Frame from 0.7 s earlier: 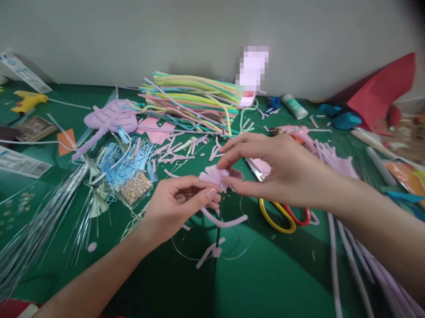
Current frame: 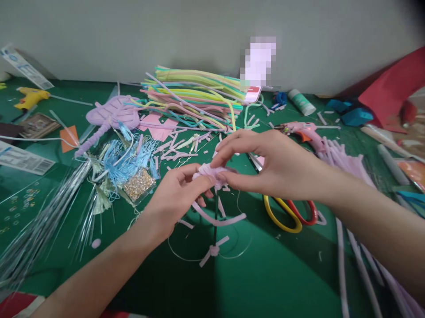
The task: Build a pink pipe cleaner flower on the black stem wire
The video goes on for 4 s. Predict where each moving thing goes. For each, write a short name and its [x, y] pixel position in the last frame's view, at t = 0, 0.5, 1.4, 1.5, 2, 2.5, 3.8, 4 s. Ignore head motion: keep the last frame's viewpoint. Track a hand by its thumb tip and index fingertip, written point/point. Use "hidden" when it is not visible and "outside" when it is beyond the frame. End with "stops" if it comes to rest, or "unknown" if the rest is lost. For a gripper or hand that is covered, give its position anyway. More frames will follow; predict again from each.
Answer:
pink pipe cleaner flower on black stem wire: [213, 177] [215, 179] [216, 179] [217, 179] [214, 179] [202, 176] [250, 122] [250, 123]
left hand: [218, 176]/[214, 191] [207, 169]/[207, 176] [199, 163]/[200, 174] [201, 165]/[200, 174] [206, 156]/[204, 169] [193, 155]/[197, 155] [269, 144]/[248, 138] [270, 141]/[251, 135]
right hand: [219, 178]/[216, 176] [215, 176]/[214, 177] [222, 162]/[227, 181] [223, 161]/[226, 179] [218, 164]/[213, 160] [212, 159]/[214, 181] [267, 120]/[279, 100] [270, 103]/[259, 100]

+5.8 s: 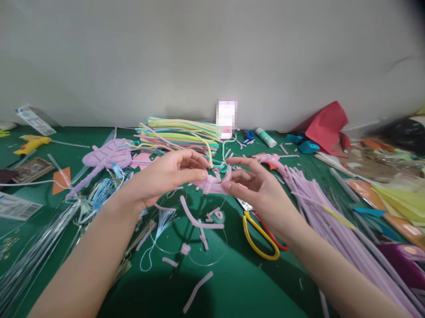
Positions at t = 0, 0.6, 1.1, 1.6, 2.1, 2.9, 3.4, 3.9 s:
pink pipe cleaner flower on black stem wire: [211, 186] [206, 197] [210, 202] [212, 202] [214, 200] [215, 202] [214, 202] [211, 204]
left hand: [213, 173]/[211, 169] [207, 180]/[205, 179] [213, 190]/[208, 180] [212, 185]/[210, 179] [213, 185]/[210, 175] [209, 192]/[211, 182] [209, 196]/[212, 180] [206, 191]/[211, 183]
right hand: [222, 182]/[226, 164] [217, 194]/[216, 178] [206, 207]/[211, 179] [216, 193]/[215, 177] [218, 191]/[217, 177] [221, 188]/[220, 182] [221, 189]/[220, 181] [219, 192]/[218, 183]

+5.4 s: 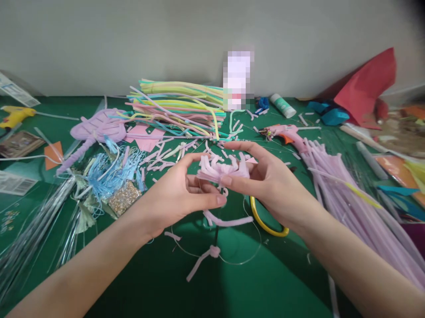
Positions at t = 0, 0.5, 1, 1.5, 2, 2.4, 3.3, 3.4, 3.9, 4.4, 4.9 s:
pink pipe cleaner flower on black stem wire: [222, 176] [221, 182] [221, 183] [223, 187] [224, 188] [225, 188] [226, 188] [227, 188] [229, 185] [225, 181] [221, 182]
left hand: [229, 198]/[209, 159] [228, 212]/[210, 162] [227, 214]/[207, 164] [229, 217]/[208, 167] [227, 215]/[211, 168] [228, 219]/[214, 174] [227, 216]/[211, 169] [228, 220]/[213, 172] [227, 224]/[210, 170] [227, 214]/[209, 162] [217, 170]/[213, 166]
right hand: [216, 182]/[222, 148] [218, 184]/[221, 153] [216, 189]/[219, 160] [221, 197]/[220, 162] [224, 199]/[220, 162] [221, 205]/[221, 156] [226, 203]/[220, 156] [225, 200]/[221, 157] [223, 197]/[223, 152] [228, 197]/[221, 156] [228, 187]/[220, 170]

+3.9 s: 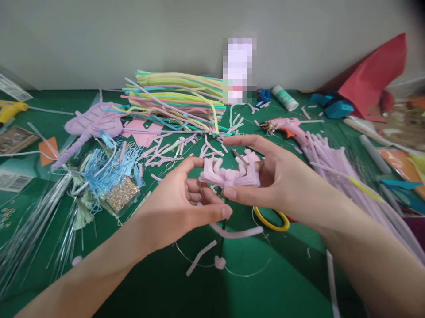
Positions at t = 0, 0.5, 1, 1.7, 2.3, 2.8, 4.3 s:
pink pipe cleaner flower on black stem wire: [229, 180] [225, 176] [221, 176] [214, 177] [211, 179] [206, 182] [218, 171]
left hand: [227, 220]/[209, 165] [227, 210]/[208, 157] [217, 164]/[212, 160] [209, 163]/[207, 165] [211, 171]/[209, 171] [197, 163]/[202, 171] [223, 184]/[216, 190]
right hand: [223, 192]/[223, 146] [228, 192]/[221, 149] [228, 182]/[220, 164] [224, 173]/[212, 166] [213, 173]/[212, 169] [214, 172]/[212, 171] [242, 144]/[217, 156]

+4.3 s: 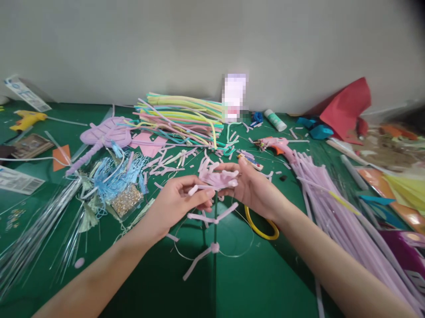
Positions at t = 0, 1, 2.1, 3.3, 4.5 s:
pink pipe cleaner flower on black stem wire: [216, 181] [201, 189] [206, 189] [205, 191] [210, 197]
left hand: [220, 192]/[214, 197] [212, 189]/[210, 185] [214, 194]/[209, 188] [204, 180]/[194, 189] [219, 228]/[212, 226]
right hand: [236, 159]/[216, 169] [221, 179]/[215, 173] [214, 176]/[210, 184] [200, 208]/[198, 200] [204, 205]/[212, 209]

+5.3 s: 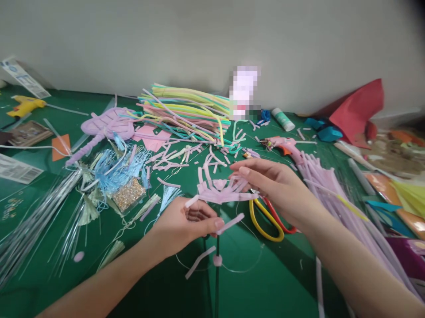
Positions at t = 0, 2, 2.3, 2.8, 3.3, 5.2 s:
pink pipe cleaner flower on black stem wire: [219, 194] [211, 186] [213, 187] [212, 184] [212, 183] [221, 214]
scissors with yellow and red handles: [264, 208] [293, 206] [286, 203] [286, 199] [284, 196] hidden
left hand: [227, 225]/[220, 227] [215, 211]/[207, 212] [217, 215]/[209, 216] [216, 209]/[208, 214] [216, 210]/[209, 213] [213, 246]/[206, 240]
right hand: [239, 169]/[231, 171] [282, 248]/[266, 182] [276, 204]/[261, 184] [278, 200]/[258, 178] [275, 200]/[254, 178] unknown

